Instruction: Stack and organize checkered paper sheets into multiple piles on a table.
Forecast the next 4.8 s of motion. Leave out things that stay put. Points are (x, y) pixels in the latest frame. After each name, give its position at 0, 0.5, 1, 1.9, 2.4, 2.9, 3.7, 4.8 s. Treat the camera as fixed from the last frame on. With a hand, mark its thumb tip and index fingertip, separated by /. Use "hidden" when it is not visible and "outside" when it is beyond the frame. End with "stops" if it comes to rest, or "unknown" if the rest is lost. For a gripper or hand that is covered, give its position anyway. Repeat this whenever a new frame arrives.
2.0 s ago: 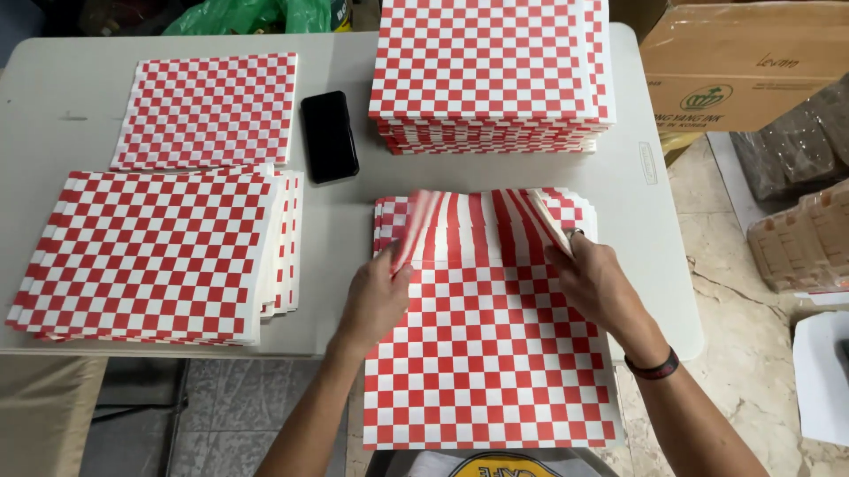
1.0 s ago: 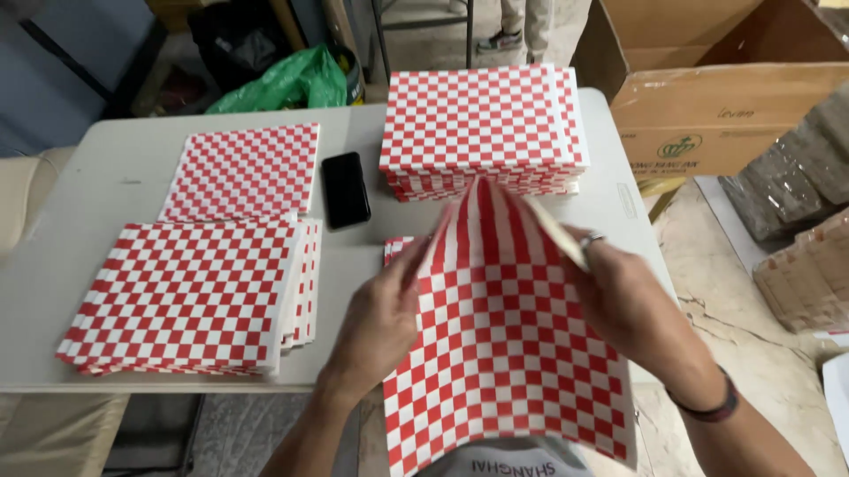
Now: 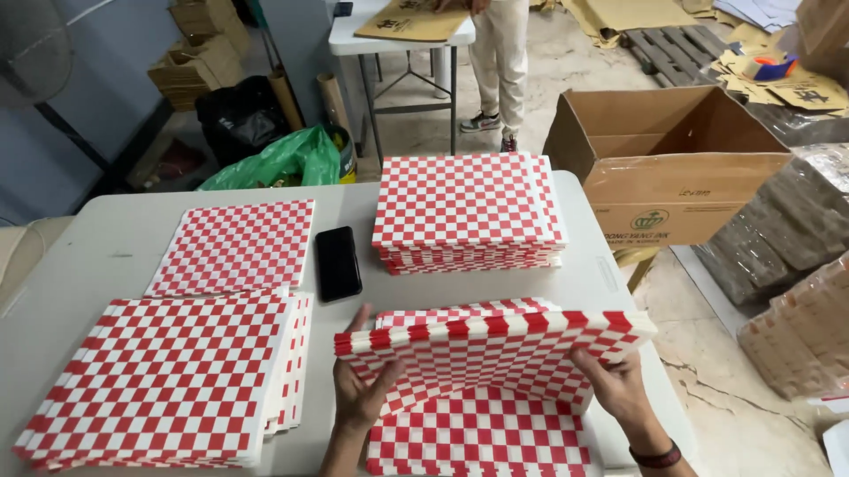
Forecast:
sheaf of red-and-white checkered paper sheets: (488, 355) (478, 393) (475, 400) (487, 407) (487, 419) (491, 413) (490, 403) (479, 404)
left hand: (401, 369)/(376, 326) (415, 369)/(414, 371) (412, 350)/(384, 354) (422, 372)/(428, 337) (435, 377)/(448, 331) (426, 376)/(441, 334) (434, 399)/(431, 345) (411, 357)/(417, 353)
right hand: (576, 354)/(573, 337) (544, 361)/(544, 368) (551, 368)/(527, 329) (533, 339)/(536, 341) (517, 355)/(518, 348) (527, 350)/(537, 359) (530, 378)/(516, 337) (543, 362)/(545, 371)

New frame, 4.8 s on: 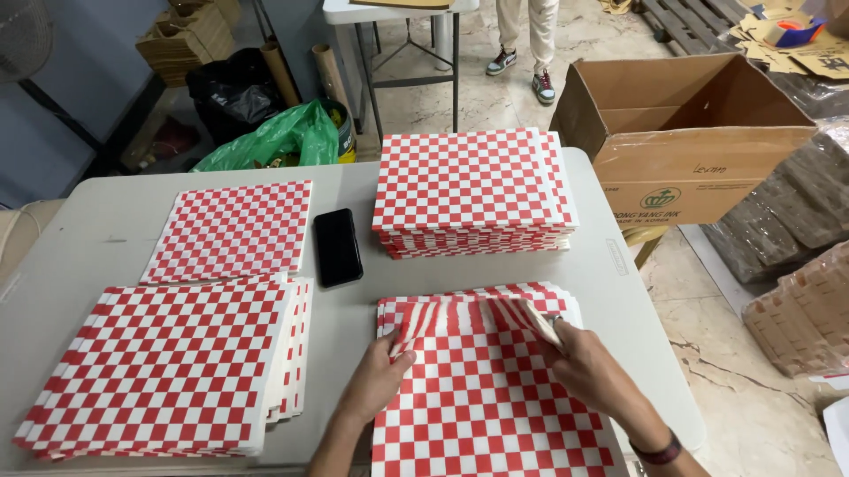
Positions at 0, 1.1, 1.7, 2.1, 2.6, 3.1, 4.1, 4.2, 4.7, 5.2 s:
sheaf of red-and-white checkered paper sheets: (484, 395) (493, 408) (483, 409) (494, 422) (494, 421) (494, 417) (500, 445) (499, 447) (502, 447) (493, 410)
left hand: (414, 348)/(420, 342) (426, 405)/(438, 342) (415, 381)/(430, 339) (453, 418)/(453, 352) (441, 421)/(443, 350) (428, 411)/(430, 348) (447, 414)/(448, 359) (435, 417)/(440, 353) (423, 412)/(444, 348) (432, 363)/(424, 338)
right hand: (551, 352)/(553, 361) (550, 379)/(528, 329) (553, 377)/(534, 346) (541, 397)/(513, 336) (547, 391)/(524, 336) (553, 385)/(532, 332) (547, 396)/(525, 341) (547, 398)/(541, 354) (558, 392)/(545, 366) (539, 352)/(543, 349)

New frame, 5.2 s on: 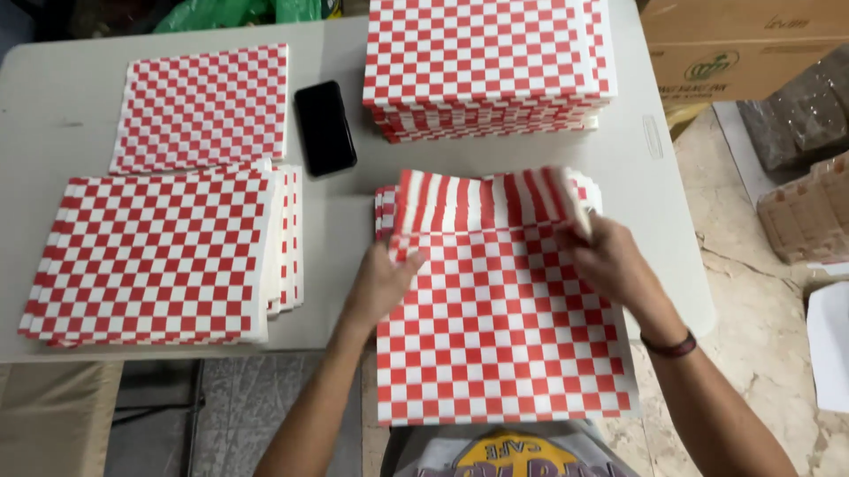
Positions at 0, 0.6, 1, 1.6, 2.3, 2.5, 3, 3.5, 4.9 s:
sheaf of red-and-white checkered paper sheets: (499, 305) (511, 339) (565, 212) (515, 269) (495, 259) (492, 260) (493, 255) (493, 248) (502, 252)
left hand: (436, 259)/(427, 233) (459, 298)/(472, 266) (393, 275)/(371, 219) (403, 273)/(384, 231) (429, 233)/(420, 230) (411, 235)/(377, 218) (413, 259)/(381, 215) (479, 202)/(479, 163) (365, 144)/(338, 115)
right hand: (552, 248)/(557, 244) (545, 274)/(526, 226) (702, 227)/(714, 247) (609, 268)/(608, 221) (546, 229)/(561, 236) (582, 225)/(612, 220) (572, 232)/(597, 233) (561, 162)/(565, 156) (632, 149)/(617, 136)

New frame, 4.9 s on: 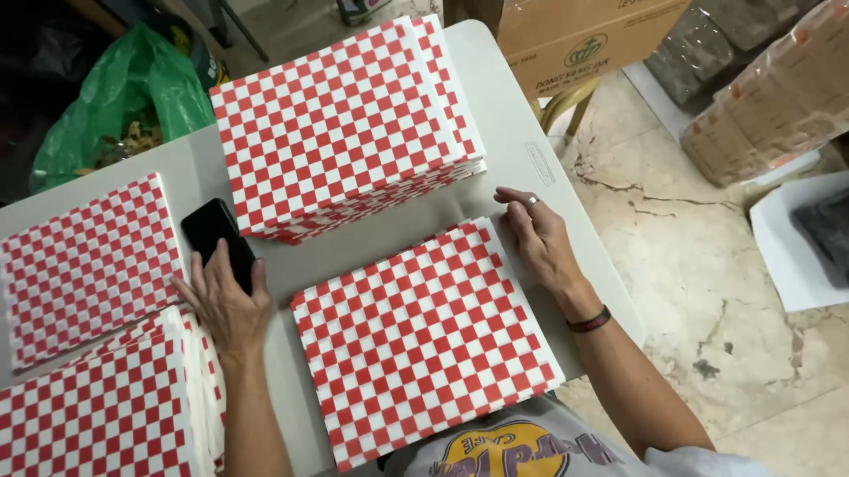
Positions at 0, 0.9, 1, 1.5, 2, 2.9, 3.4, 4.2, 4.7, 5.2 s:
sheaf of red-and-white checkered paper sheets: (424, 341) (417, 342) (416, 343) (402, 344) (414, 341) stops
left hand: (262, 260)/(224, 242) (324, 400)/(299, 366) (331, 397)/(301, 366) (316, 357)/(304, 318) (447, 266)/(424, 232) (435, 267)/(425, 267) (414, 260)/(426, 285) (408, 256)/(418, 291) (426, 258)/(421, 283) (414, 261)/(420, 286)
right hand: (513, 201)/(498, 187) (497, 303)/(511, 287) (501, 300)/(512, 288) (489, 277)/(484, 243) (473, 281)/(456, 247) (491, 277)/(457, 242) (504, 262)/(474, 223) (500, 258)/(470, 223) (486, 274)/(455, 240) (499, 267)/(468, 229)

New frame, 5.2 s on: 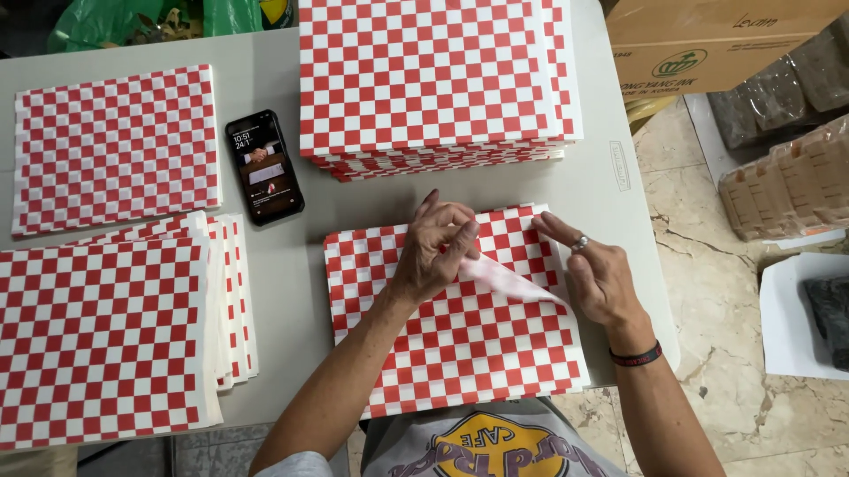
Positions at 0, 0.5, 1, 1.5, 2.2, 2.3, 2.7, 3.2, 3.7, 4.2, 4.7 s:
left hand: (480, 230)/(475, 258) (491, 232)/(475, 241) (487, 226)/(474, 257) (482, 231)/(475, 230) (488, 232)/(470, 252) (488, 231)/(473, 245) (484, 224)/(470, 259) (491, 230)/(473, 240) (491, 226)/(475, 257) (494, 239)/(485, 228) (492, 242)/(488, 238)
right hand: (574, 259)/(544, 213) (574, 271)/(540, 216) (567, 257)/(536, 211) (586, 258)/(560, 210) (560, 266)/(528, 218) (569, 270)/(536, 219) (578, 254)/(550, 208) (572, 271)/(541, 217) (568, 254)/(541, 209) (589, 269)/(563, 211) (593, 263)/(569, 207)

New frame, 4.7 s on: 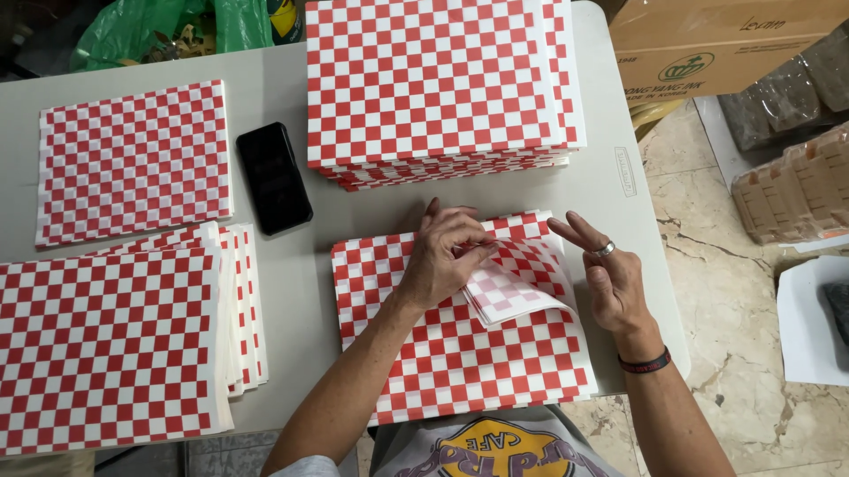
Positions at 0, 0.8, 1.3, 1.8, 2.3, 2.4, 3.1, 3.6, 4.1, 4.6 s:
left hand: (495, 249)/(491, 245) (485, 259)/(490, 263) (491, 242)/(474, 258) (477, 231)/(469, 266) (496, 251)/(475, 259) (495, 251)/(476, 258) (480, 230)/(471, 266) (493, 244)/(472, 260) (494, 250)/(479, 241) (494, 243)/(473, 269)
right hand: (595, 270)/(571, 214) (557, 250)/(544, 247) (553, 272)/(540, 274) (583, 264)/(552, 220) (567, 267)/(533, 233) (566, 269)/(532, 235) (609, 268)/(564, 223) (571, 268)/(537, 220) (599, 284)/(564, 222) (579, 267)/(549, 218)

